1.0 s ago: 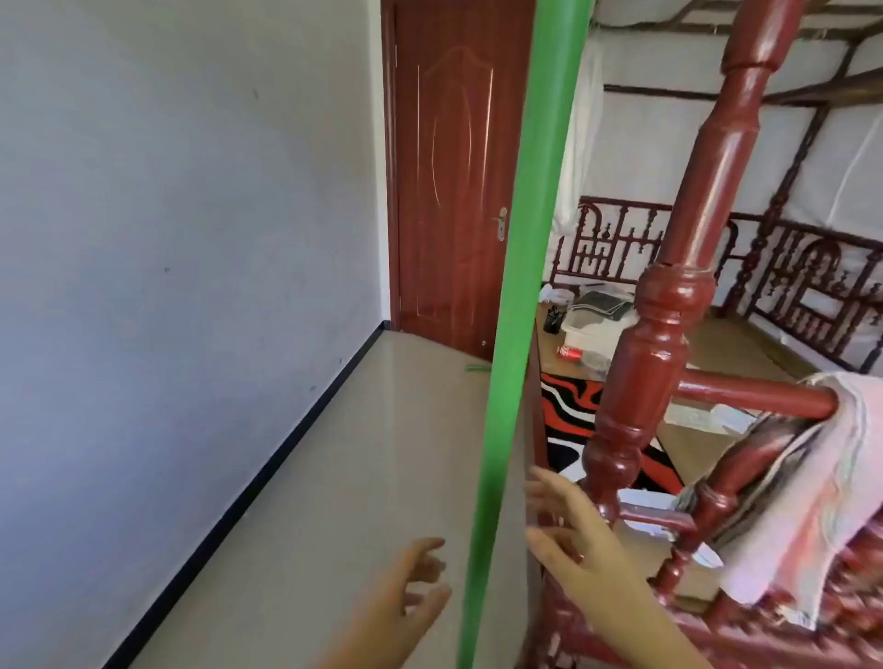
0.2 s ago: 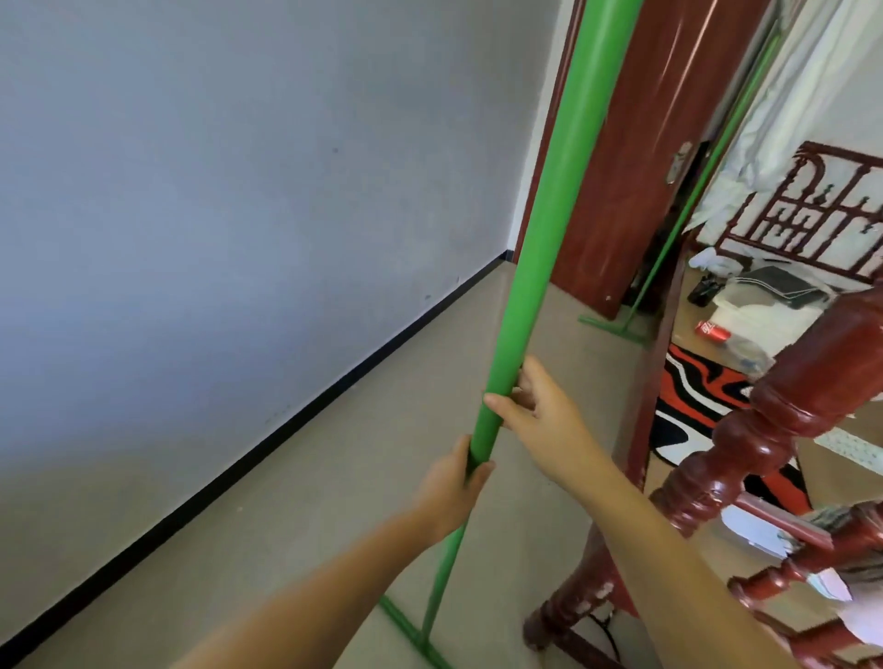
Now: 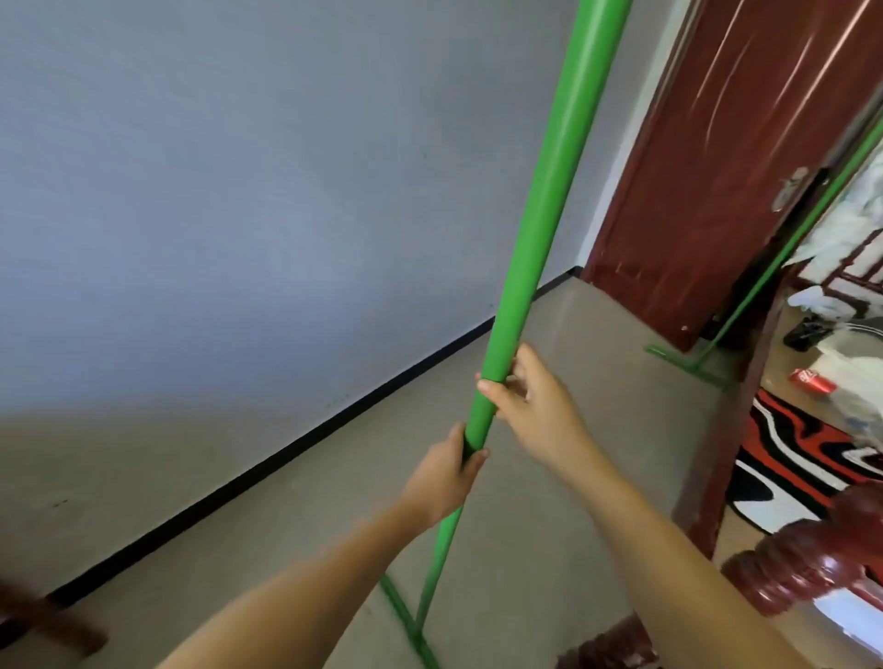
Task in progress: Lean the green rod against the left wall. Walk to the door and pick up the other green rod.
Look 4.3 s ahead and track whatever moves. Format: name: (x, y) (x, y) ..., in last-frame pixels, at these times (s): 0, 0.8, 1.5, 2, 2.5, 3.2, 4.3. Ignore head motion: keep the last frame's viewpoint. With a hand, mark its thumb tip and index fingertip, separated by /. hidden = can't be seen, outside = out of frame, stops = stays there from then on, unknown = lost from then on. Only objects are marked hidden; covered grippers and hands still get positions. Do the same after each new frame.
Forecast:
green rod with T-shaped foot: (502, 348) (98, 288) outside outside outside (8, 423) (8, 423)
left hand: (486, 448)/(473, 449) (163, 380)/(155, 385) outside outside outside (237, 458)/(234, 433) (578, 300)/(589, 287)
right hand: (478, 383)/(489, 373) (79, 306)/(87, 290) outside outside outside (401, 498)/(425, 461) (662, 330)/(685, 333)

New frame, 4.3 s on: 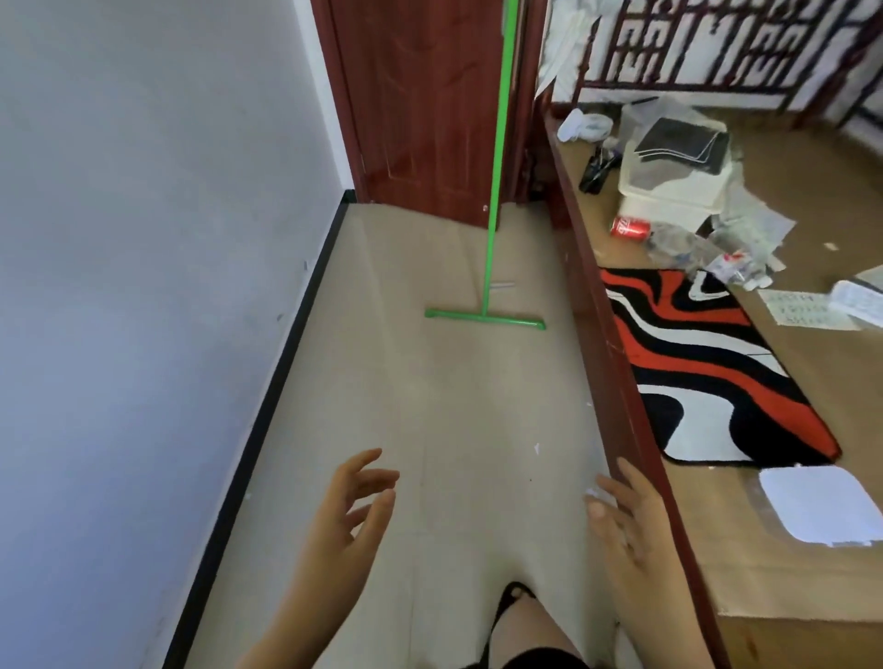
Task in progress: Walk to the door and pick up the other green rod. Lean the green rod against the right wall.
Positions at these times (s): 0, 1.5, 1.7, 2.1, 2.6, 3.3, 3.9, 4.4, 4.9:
green rod with T-shaped foot: (501, 138) (501, 138) (501, 138) (428, 71) (358, 71) (284, 82) (229, 77) (239, 82) (233, 72)
left hand: (388, 495)/(392, 456) (494, 89)/(494, 71) (510, 65)/(503, 54) (488, 61)/(477, 64) (417, 60)/(412, 62) (354, 53)/(349, 59) (304, 53)/(300, 62) stops
right hand: (584, 510)/(612, 463) (579, 68)/(579, 57) (527, 34)/(518, 20) (483, 34)/(476, 33) (413, 30)/(408, 21) (352, 21)/(344, 25) (303, 22)/(294, 22) stops

